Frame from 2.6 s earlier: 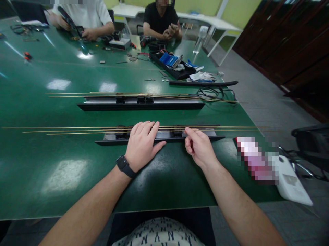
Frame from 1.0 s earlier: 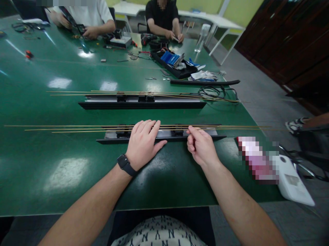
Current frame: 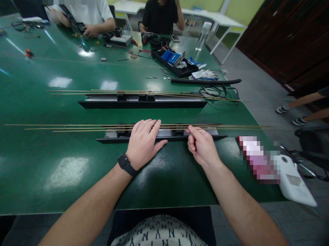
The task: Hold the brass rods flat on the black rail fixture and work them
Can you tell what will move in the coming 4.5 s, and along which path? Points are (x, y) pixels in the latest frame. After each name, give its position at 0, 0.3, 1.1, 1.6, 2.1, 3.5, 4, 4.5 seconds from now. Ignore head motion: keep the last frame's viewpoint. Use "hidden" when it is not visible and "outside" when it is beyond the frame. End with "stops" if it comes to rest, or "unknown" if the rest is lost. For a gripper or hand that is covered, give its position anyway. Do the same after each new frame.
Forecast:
thin brass rod: (172, 129) (173, 129) (173, 129) (174, 130) (172, 130) (167, 130) (164, 130) (161, 130)

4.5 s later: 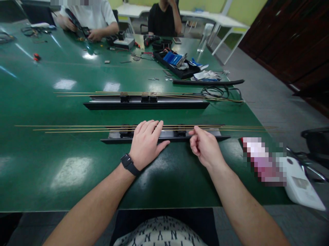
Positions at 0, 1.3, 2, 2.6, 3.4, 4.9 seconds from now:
thin brass rod: (163, 131) (158, 131) (153, 131) (150, 130) (149, 130) (147, 130)

